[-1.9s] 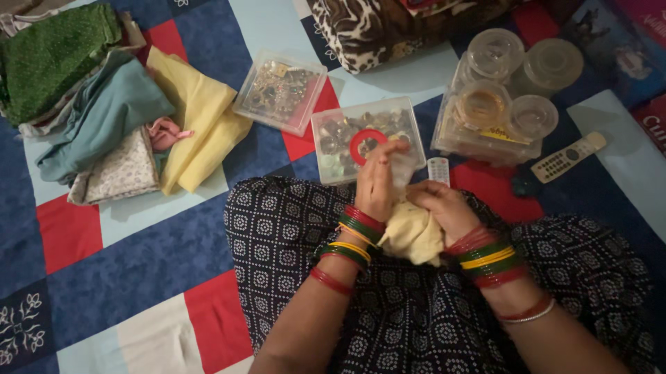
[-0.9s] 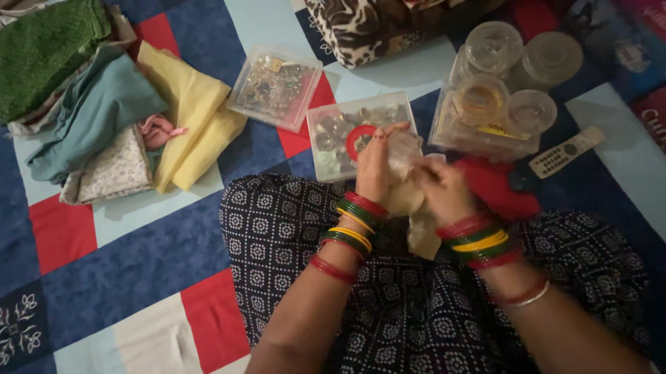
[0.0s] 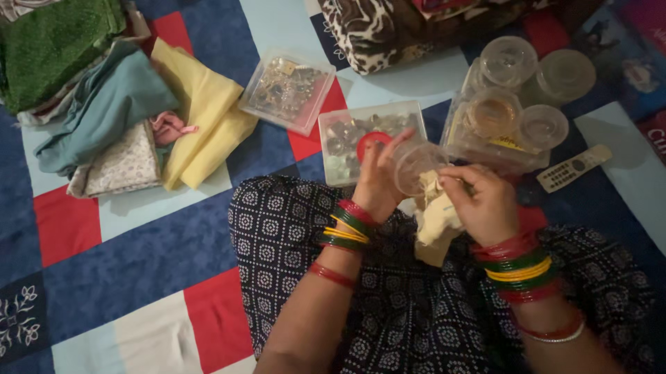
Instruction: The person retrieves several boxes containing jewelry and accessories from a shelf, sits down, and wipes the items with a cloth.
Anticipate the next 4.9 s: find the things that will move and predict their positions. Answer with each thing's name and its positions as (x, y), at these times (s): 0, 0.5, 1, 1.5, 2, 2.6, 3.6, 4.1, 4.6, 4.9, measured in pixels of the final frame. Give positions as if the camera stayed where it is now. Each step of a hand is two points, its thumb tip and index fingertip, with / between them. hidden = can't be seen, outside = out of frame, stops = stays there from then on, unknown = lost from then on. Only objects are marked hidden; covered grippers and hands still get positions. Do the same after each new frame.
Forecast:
pale yellow wiping cloth: (436, 216) (417, 217) (425, 227) (425, 210) (397, 194) (426, 204) (439, 219) stops
clear round bangle holder: (418, 168) (410, 174) (392, 151) (401, 173) (400, 169) (400, 164) (385, 145) (376, 145) stops
stack of gold bangles: (493, 113) (493, 113) (493, 113) (493, 113) (493, 113) (493, 113) (490, 111) (427, 188) (417, 187) (405, 184)
clear round plastic container: (493, 116) (493, 116) (493, 116) (493, 116) (493, 116) (493, 116) (490, 115) (427, 189) (417, 189) (405, 185)
clear round plastic lid: (494, 110) (494, 110) (494, 110) (494, 110) (494, 110) (494, 110) (492, 108) (428, 184) (420, 184) (449, 166)
left hand: (367, 142)/(413, 132) (392, 153)/(411, 141) (373, 146)/(388, 127) (392, 155)/(406, 155) (419, 167)/(418, 156) (363, 150)/(394, 147) (409, 155)/(401, 144) (399, 162)/(427, 157) (389, 170)/(411, 166) (378, 164)/(405, 156)
right hand: (445, 182)/(444, 174) (424, 188)/(421, 175) (445, 196)/(424, 187) (451, 164)/(444, 149) (424, 159)/(424, 149) (455, 155)/(460, 156) (475, 136)/(484, 122) (411, 210)/(432, 154) (407, 209)/(424, 158) (458, 177)/(456, 147)

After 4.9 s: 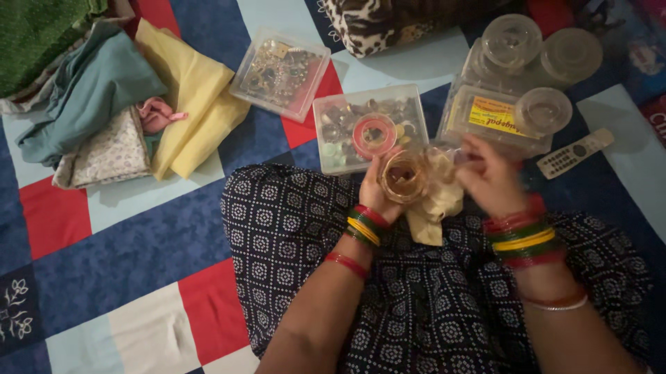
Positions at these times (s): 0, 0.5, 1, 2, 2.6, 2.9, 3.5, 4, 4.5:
stack of gold bangles: (403, 177) (405, 177) (402, 179) (401, 185) (413, 183) (420, 182) (437, 179) (456, 175) (421, 179)
clear round plastic container: (403, 178) (405, 179) (402, 181) (402, 186) (438, 180) (430, 179) (414, 177) (410, 196) (370, 191)
clear round plastic lid: (447, 158) (414, 168) (458, 153) (464, 171) (489, 171) (489, 171) (489, 171) hidden hidden
left hand: (375, 156)/(402, 148) (376, 153)/(405, 147) (373, 155)/(403, 146) (371, 159)/(402, 153) (432, 162)/(432, 135) (449, 176)/(444, 140) (393, 141)/(407, 126) (408, 172)/(395, 144) (430, 204)/(428, 157)
right hand: (457, 169)/(455, 138) (434, 179)/(433, 164) (447, 174)/(453, 169) (455, 184)/(475, 168) (460, 163)/(433, 157) (472, 164)/(432, 153) (458, 169)/(450, 151) (472, 185)/(474, 128) (451, 201)/(431, 145)

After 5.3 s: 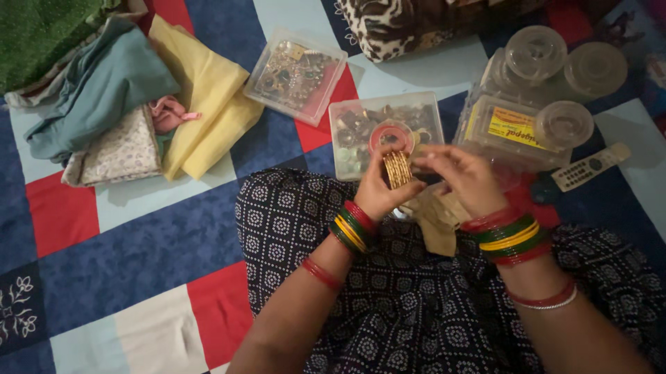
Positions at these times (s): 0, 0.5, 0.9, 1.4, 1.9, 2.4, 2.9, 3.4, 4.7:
stack of gold bangles: (398, 169) (421, 183) (416, 182) (412, 166) (418, 163) (401, 123) (392, 133) (387, 140) (394, 142)
left hand: (420, 188)/(402, 147) (434, 216)/(419, 137) (423, 207)/(417, 154) (411, 190)/(396, 134) (401, 184)/(377, 123) (367, 145)/(360, 132) (372, 147)/(364, 133) stops
right hand: (434, 162)/(426, 146) (429, 181)/(409, 181) (434, 164)/(402, 166) (430, 152)/(400, 151) (425, 157)/(402, 158) (403, 144)/(403, 137) (401, 153)/(393, 148) (398, 158)/(385, 142) (422, 147)/(410, 128)

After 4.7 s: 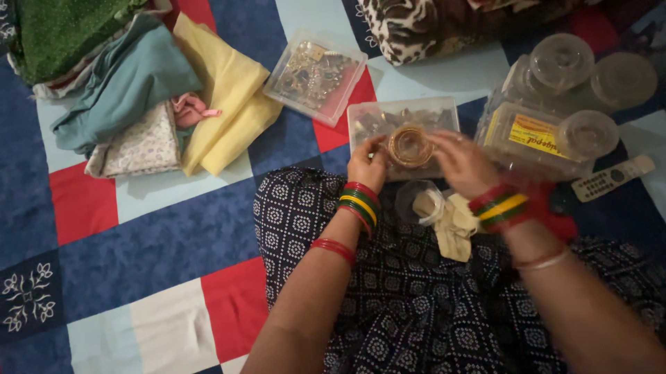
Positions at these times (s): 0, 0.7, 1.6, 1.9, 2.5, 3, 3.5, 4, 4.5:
clear round plastic container: (419, 203) (419, 203) (419, 203) (419, 203) (419, 203) (419, 203) (419, 203) (419, 203) (436, 201)
clear round plastic lid: hidden (503, 190) (448, 143) (433, 117) (415, 136) (415, 136) (415, 135) (479, 132) (477, 166)
left hand: (383, 152)/(382, 138) (478, 212)/(478, 204) (426, 159)/(436, 139) (372, 140)/(375, 114) (388, 145)/(388, 133) (393, 146)/(391, 127) (392, 144)/(389, 128) (431, 187)/(424, 183) (435, 185)/(430, 183)
right hand: (438, 153)/(427, 134) (508, 194)/(504, 180) (457, 162)/(460, 128) (447, 128)/(450, 108) (432, 153)/(430, 135) (431, 156)/(430, 136) (432, 156)/(428, 133) (485, 148)/(490, 130) (468, 177)/(469, 142)

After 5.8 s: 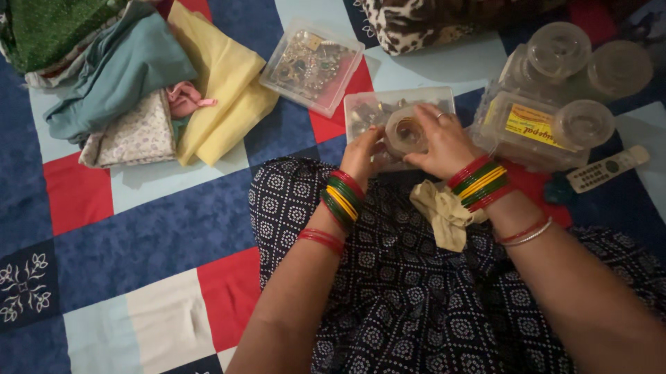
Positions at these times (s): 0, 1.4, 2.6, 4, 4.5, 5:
clear round bangle holder: (404, 140) (402, 144) (333, 130) (375, 149) (383, 154) (383, 156)
stack of gold bangles: (407, 135) (405, 140) (333, 130) (375, 149) (377, 152) (380, 155)
clear round plastic container: (410, 131) (408, 137) (459, 95) (466, 67) stops
red ring-shaped lid: (408, 142) (408, 142) (408, 142) (411, 135) (388, 150) (394, 159)
left hand: (374, 129)/(385, 128) (369, 131)/(382, 129) (291, 120)/(336, 99) (345, 128)/(383, 123) (357, 129)/(391, 126) (369, 132)/(399, 129)
right hand: (409, 159)/(417, 105) (401, 166)/(407, 145) (452, 113)/(474, 88) (410, 150)/(434, 134) (379, 178)/(401, 129) (388, 188)/(392, 124)

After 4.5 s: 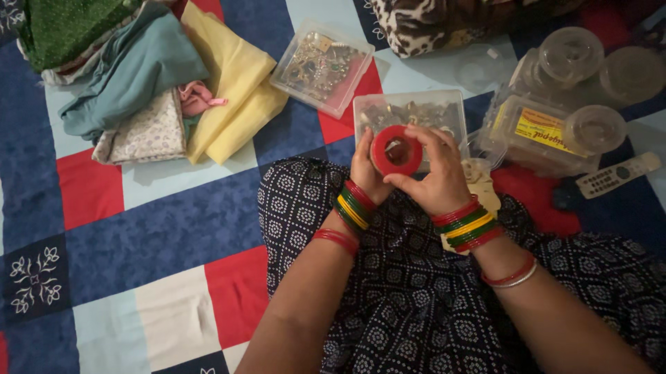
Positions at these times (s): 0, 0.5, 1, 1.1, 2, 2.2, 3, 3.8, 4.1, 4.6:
clear round bangle holder: (391, 155) (392, 157) (392, 159) (395, 158) (427, 175) (436, 187) hidden hidden hidden (432, 185)
stack of gold bangles: (386, 153) (389, 155) (392, 158) (388, 158) (427, 174) (435, 190) hidden hidden hidden hidden
red ring-shaped lid: (396, 152) (402, 160) (403, 161) (406, 158) (420, 185) (437, 189) (453, 218) (439, 206) (435, 206) (432, 184)
left hand: (365, 130)/(399, 128) (378, 134)/(408, 131) (377, 133)/(407, 133) (374, 134)/(406, 133) (375, 146)/(412, 155) (404, 145)/(432, 147) (441, 177)/(436, 197) (419, 166)/(430, 182) (428, 172)/(425, 178) (415, 162)/(436, 161)
right hand: (387, 179)/(410, 130) (396, 189)/(401, 126) (395, 188)/(408, 130) (400, 186)/(426, 127) (431, 205)/(454, 166) (452, 196)/(462, 165) (468, 201)/(464, 193) (461, 200)/(455, 186) (453, 200)/(451, 189) (476, 181)/(461, 171)

